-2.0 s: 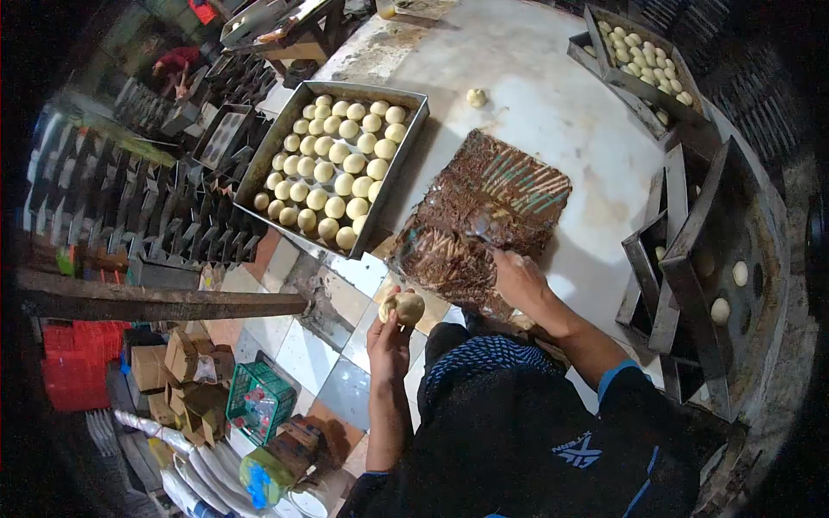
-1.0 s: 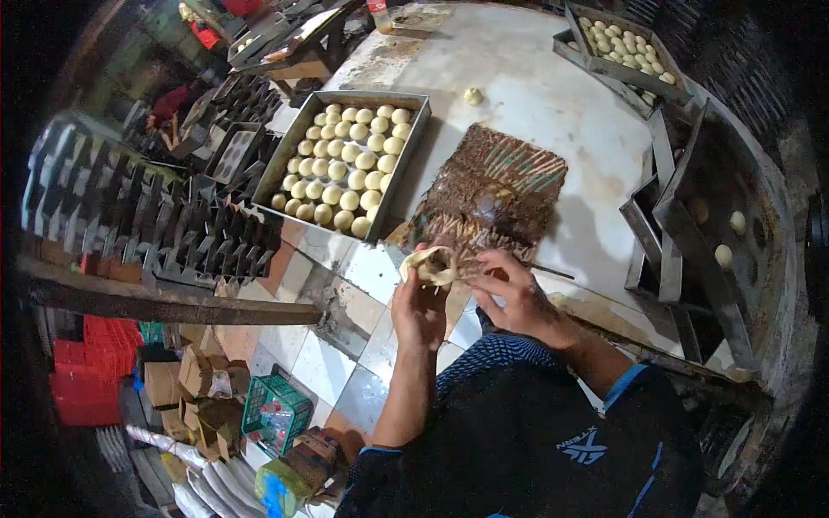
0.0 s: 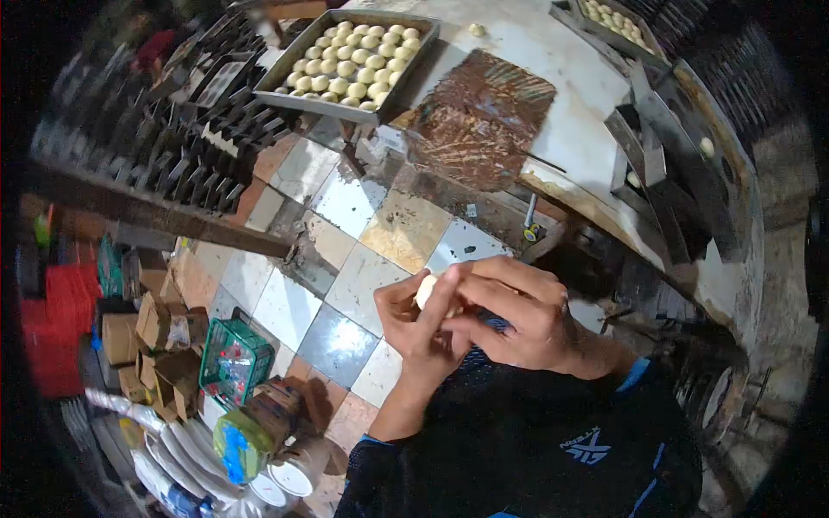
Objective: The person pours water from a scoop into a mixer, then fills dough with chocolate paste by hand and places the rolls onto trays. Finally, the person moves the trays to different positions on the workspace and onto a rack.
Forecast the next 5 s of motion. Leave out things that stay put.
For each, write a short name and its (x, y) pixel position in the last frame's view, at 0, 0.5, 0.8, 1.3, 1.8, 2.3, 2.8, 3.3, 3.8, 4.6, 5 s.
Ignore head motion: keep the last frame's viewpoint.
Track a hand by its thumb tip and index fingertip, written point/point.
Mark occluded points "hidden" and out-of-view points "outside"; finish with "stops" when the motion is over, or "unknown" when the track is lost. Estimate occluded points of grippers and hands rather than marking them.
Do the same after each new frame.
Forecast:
metal spoon: (541, 161) (541, 161) (541, 161) (541, 161) (541, 161) (541, 161) (541, 161) (541, 161) (541, 161) (488, 112) (486, 118)
pale dough ball: (433, 294) (657, 189) (721, 191) (730, 160) (680, 107) stops
pale dough ball: (378, 91) (378, 91) (378, 91) (378, 91) (378, 91) (378, 91) (581, 150) (590, 179) (448, 249) (411, 180) (398, 185)
left hand: (481, 302)/(450, 265) (673, 213)/(640, 169) (741, 211)/(728, 186) (726, 198)/(725, 183) (550, 150)/(545, 143) (377, 88)/(364, 90) (602, 125)/(596, 67) (644, 158)/(626, 127) (451, 226)/(473, 221) (411, 120)/(411, 116) (397, 125)/(401, 124)
right hand: (457, 310)/(456, 276) (668, 221)/(677, 194) (722, 209)/(720, 195) (736, 149)/(729, 145) (697, 82)/(695, 65) (648, 80)/(645, 69) (614, 113)/(606, 106) (648, 139)/(639, 128) (477, 191)/(462, 196) (500, 127)/(491, 110) (503, 128)/(497, 118)

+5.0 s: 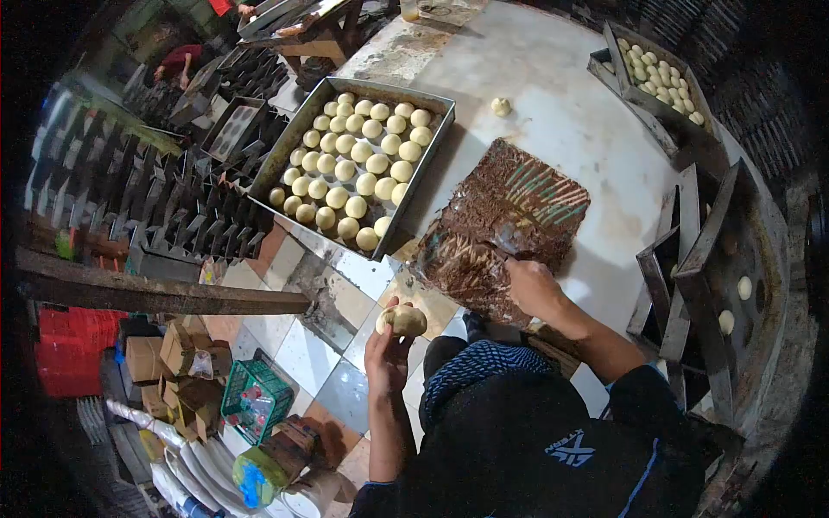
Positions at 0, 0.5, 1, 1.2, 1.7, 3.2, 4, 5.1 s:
metal spoon: (500, 253) (486, 275) (531, 294) (548, 319) stops
pale dough ball: (402, 321) (423, 294) (448, 289) (457, 302) (374, 472) hidden (736, 363) (736, 363)
pale dough ball: (385, 188) (385, 188) (385, 188) (385, 188) (385, 188) (385, 188) (385, 188) (572, 325)
left hand: (386, 320)/(395, 297) (410, 291)/(420, 277) (435, 287)/(451, 271) (442, 311)/(453, 282) (368, 507)/(367, 474) (648, 405)/(653, 397) (499, 285)/(503, 269) (642, 362)/(638, 303)
right hand: (517, 273)/(512, 259) (503, 283)/(498, 284) (538, 311)/(542, 283) (486, 333)/(494, 309) (385, 496)/(383, 486) (710, 443)/(725, 427) (765, 406)/(776, 387) (643, 355)/(663, 317)

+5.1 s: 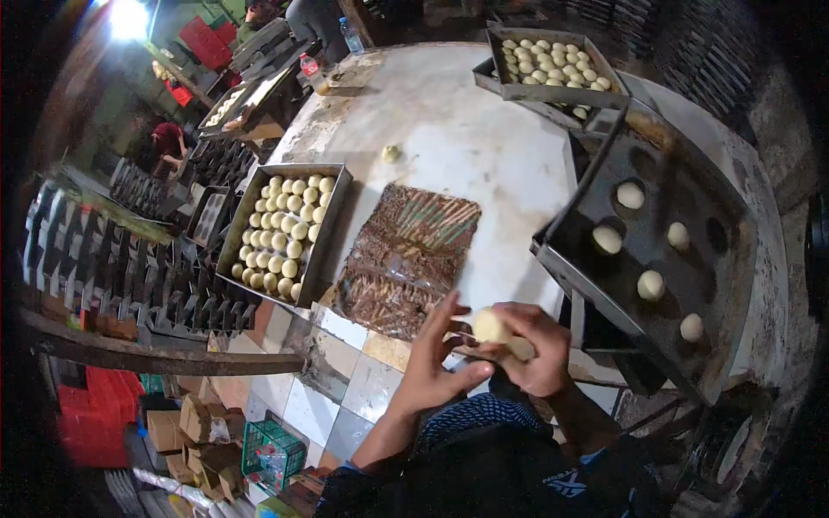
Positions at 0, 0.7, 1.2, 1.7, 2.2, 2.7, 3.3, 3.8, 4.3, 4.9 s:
metal spoon: (453, 332) (453, 332) (446, 330) (391, 275) (374, 271) (375, 311) (456, 333) stops
pale dough ball: (499, 333) (357, 392) (375, 388) (339, 363) (339, 353) (374, 317) (336, 345) (301, 472) (332, 484) (522, 432)
left hand: (487, 355)/(468, 297) (312, 437)/(326, 422) (298, 410)/(320, 396) (287, 358)/(301, 341) (293, 345)/(306, 330) (326, 312)/(342, 303) (314, 366)/(299, 343) (277, 493)/(264, 477) (293, 506)/(315, 492) (609, 407)/(588, 406)
right hand: (484, 348)/(495, 304) (313, 422)/(313, 408) (445, 335)/(442, 318) (393, 297)/(386, 279) (381, 290)/(379, 277) (387, 318)/(373, 307) (301, 374)/(304, 350) (272, 489)/(265, 475) (315, 506)/(312, 494) (603, 432)/(605, 418)

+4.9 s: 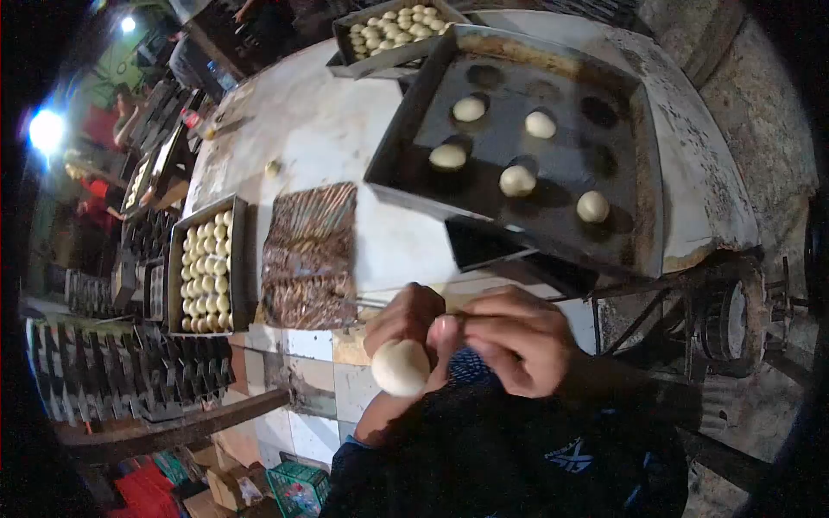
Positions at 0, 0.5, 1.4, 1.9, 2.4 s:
pale dough ball: (400, 368) (620, 172) (600, 147) stops
pale dough ball: hidden hidden (218, 302) (283, 295) (307, 345)
left hand: (468, 313)/(447, 319) (585, 312)/(592, 261) (216, 299)/(211, 300) (287, 307)/(252, 281) (305, 356)/(283, 335)
right hand: (482, 344)/(469, 327) (620, 156)/(613, 159) (411, 240)/(413, 215) (313, 303)/(316, 284) (287, 348)/(283, 325)

